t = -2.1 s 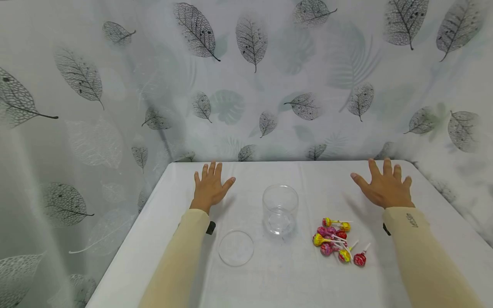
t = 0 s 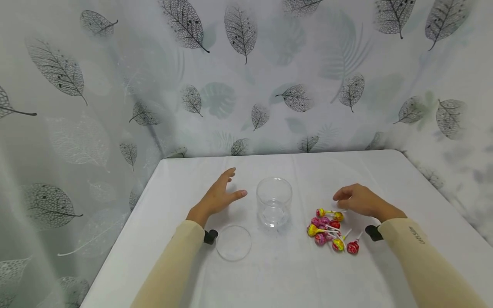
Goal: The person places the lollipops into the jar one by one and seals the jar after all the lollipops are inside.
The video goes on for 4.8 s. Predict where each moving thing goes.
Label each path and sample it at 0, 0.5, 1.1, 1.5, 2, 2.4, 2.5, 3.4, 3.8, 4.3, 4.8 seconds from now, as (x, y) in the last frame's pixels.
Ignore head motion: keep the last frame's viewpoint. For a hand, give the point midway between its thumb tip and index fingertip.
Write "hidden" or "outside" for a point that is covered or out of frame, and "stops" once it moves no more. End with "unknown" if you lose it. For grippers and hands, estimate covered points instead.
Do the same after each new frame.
yellow and red lollipop: (322, 213) (322, 213) (321, 213) (323, 210) (321, 194) (307, 186) (305, 185) (289, 190) (286, 194) (285, 197) (276, 216)
left hand: (243, 180) (264, 186) (278, 194) stops
right hand: (338, 204) (336, 211) (335, 210) (335, 202) (337, 185) (325, 177) (322, 177) (301, 181) (297, 185) (295, 188) (298, 183)

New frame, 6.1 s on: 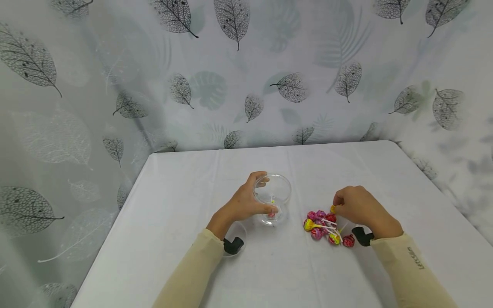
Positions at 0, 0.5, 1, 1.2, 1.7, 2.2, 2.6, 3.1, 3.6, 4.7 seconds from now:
yellow lollipop: (334, 209) (335, 208) (330, 201) (327, 197) (324, 195) (321, 191) (318, 189) (315, 186) (309, 183) (290, 183)
right hand: (337, 211) (341, 205) (339, 199) (337, 196) (336, 192) (333, 187) (331, 185) (328, 181) (323, 179) (303, 178)

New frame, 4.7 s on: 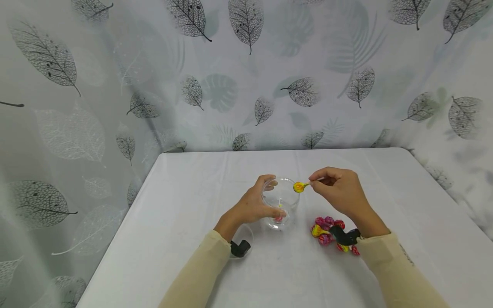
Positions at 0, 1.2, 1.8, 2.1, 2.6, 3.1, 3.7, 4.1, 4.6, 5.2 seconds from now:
yellow lollipop: (300, 187) (285, 213) stops
pink lollipop: (320, 222) (320, 222) (320, 222) (320, 222) (320, 222) (320, 222) (318, 221) (320, 217) (318, 211) (316, 207)
right hand: (313, 182) (306, 183) (322, 198) (329, 212) (334, 226) (337, 229) (333, 220) (332, 214) (332, 208) (331, 202)

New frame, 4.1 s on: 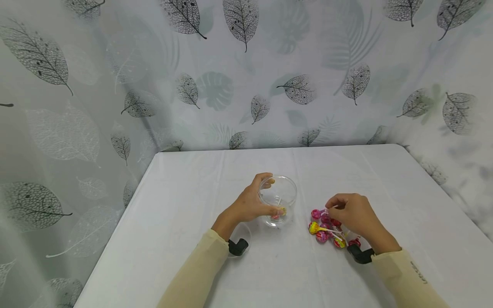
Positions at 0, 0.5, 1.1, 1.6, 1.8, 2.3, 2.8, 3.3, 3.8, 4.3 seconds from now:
pink lollipop: (317, 214) (315, 208) (313, 204) (312, 199) (312, 198) (311, 192) (309, 187) (301, 184) (294, 187) (289, 191)
right hand: (329, 211) (328, 205) (328, 200) (328, 195) (327, 194) (328, 189) (326, 184) (319, 181) (309, 183) (304, 186)

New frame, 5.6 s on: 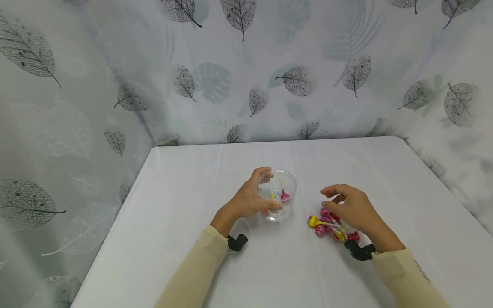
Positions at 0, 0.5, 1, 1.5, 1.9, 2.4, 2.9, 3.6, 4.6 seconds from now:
yellow lollipop: (313, 222) (313, 222) (314, 222) (312, 222) (312, 219) (311, 214) (311, 207) (310, 199) (307, 190)
right hand: (323, 199) (330, 222) (330, 228) (326, 222) (326, 214) (327, 209) (327, 202) (328, 195) (326, 186)

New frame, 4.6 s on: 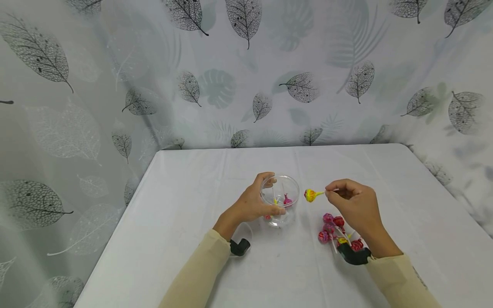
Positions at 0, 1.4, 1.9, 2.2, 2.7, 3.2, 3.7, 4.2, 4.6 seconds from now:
yellow lollipop: (310, 195) (293, 191) (290, 195) (289, 212) stops
right hand: (329, 191) (309, 185) (305, 188) (304, 186) (317, 188) (331, 208) (336, 227) stops

